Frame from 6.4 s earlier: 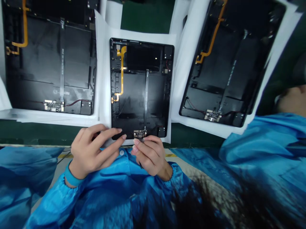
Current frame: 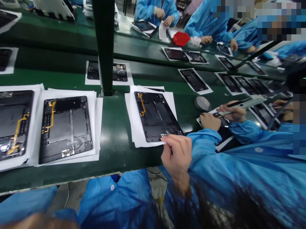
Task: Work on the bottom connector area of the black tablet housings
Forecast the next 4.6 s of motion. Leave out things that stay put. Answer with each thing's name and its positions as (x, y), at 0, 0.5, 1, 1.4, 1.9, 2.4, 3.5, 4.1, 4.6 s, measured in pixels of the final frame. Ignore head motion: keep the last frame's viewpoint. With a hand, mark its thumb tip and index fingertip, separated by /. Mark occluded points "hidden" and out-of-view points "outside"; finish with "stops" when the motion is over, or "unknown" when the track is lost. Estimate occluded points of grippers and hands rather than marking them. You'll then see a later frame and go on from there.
black tablet housing on white foam sheet: (158, 116) (158, 114) (133, 127) (115, 140) (117, 138) stops
right hand: (167, 142)/(160, 140) (172, 138)/(166, 137) (141, 163)/(134, 161) (125, 171)/(117, 171) (121, 173)/(117, 168) (115, 163)/(114, 167) (118, 167)/(116, 166) (127, 164)/(120, 159) (125, 171)/(119, 165)

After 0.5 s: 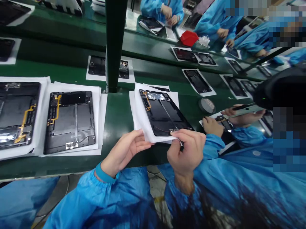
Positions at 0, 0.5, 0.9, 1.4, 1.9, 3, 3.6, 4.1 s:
black tablet housing on white foam sheet: (164, 113) (138, 124) (118, 136) (121, 134) stops
left hand: (145, 132)/(150, 134) (125, 148)/(125, 142) (108, 159)/(109, 161) (99, 157)/(101, 150) (101, 162)/(107, 156) (108, 163)/(110, 161) (109, 163)/(109, 161) (110, 160)/(109, 157)
right hand: (176, 137)/(171, 137) (143, 160)/(137, 158) (126, 167)/(119, 166) (122, 168)/(119, 164) (117, 159)/(116, 162) (120, 162)/(118, 162) (128, 161)/(123, 155) (126, 167)/(121, 160)

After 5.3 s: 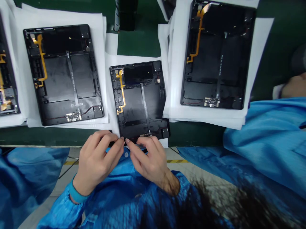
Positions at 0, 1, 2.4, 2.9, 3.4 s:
left hand: (120, 143)/(123, 140) (120, 141)/(117, 142) stops

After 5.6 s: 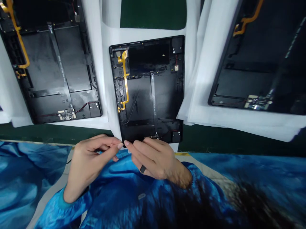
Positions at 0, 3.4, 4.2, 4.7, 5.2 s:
thin black pry tool: (142, 169) (142, 167) (143, 168) (146, 170) (156, 178)
right hand: (134, 151)/(126, 145) (132, 150)/(126, 145) (137, 150)/(127, 146) (139, 151)/(131, 145) (145, 156)/(138, 149)

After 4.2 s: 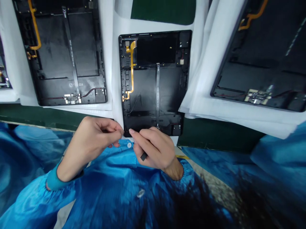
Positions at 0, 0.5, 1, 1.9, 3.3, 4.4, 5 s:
thin black pry tool: (143, 156) (147, 157) (156, 164) (149, 158) (150, 152) hidden (146, 154)
left hand: (122, 134)/(121, 135) (123, 133)/(122, 134) (121, 133)/(121, 136) (120, 140)/(124, 134) (118, 140)/(124, 133) (122, 134)/(125, 134) (123, 135)/(126, 134)
right hand: (138, 140)/(129, 134) (141, 141)/(133, 133) (146, 145)/(140, 137) (141, 142)/(134, 135) (146, 153)/(139, 137) unknown

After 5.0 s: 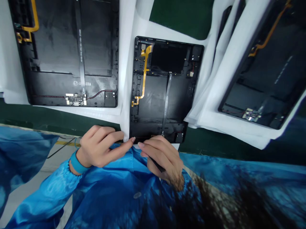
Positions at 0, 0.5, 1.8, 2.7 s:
left hand: (128, 141)/(133, 140) (127, 143)/(131, 141) (125, 141)/(128, 142) (121, 137)/(133, 140)

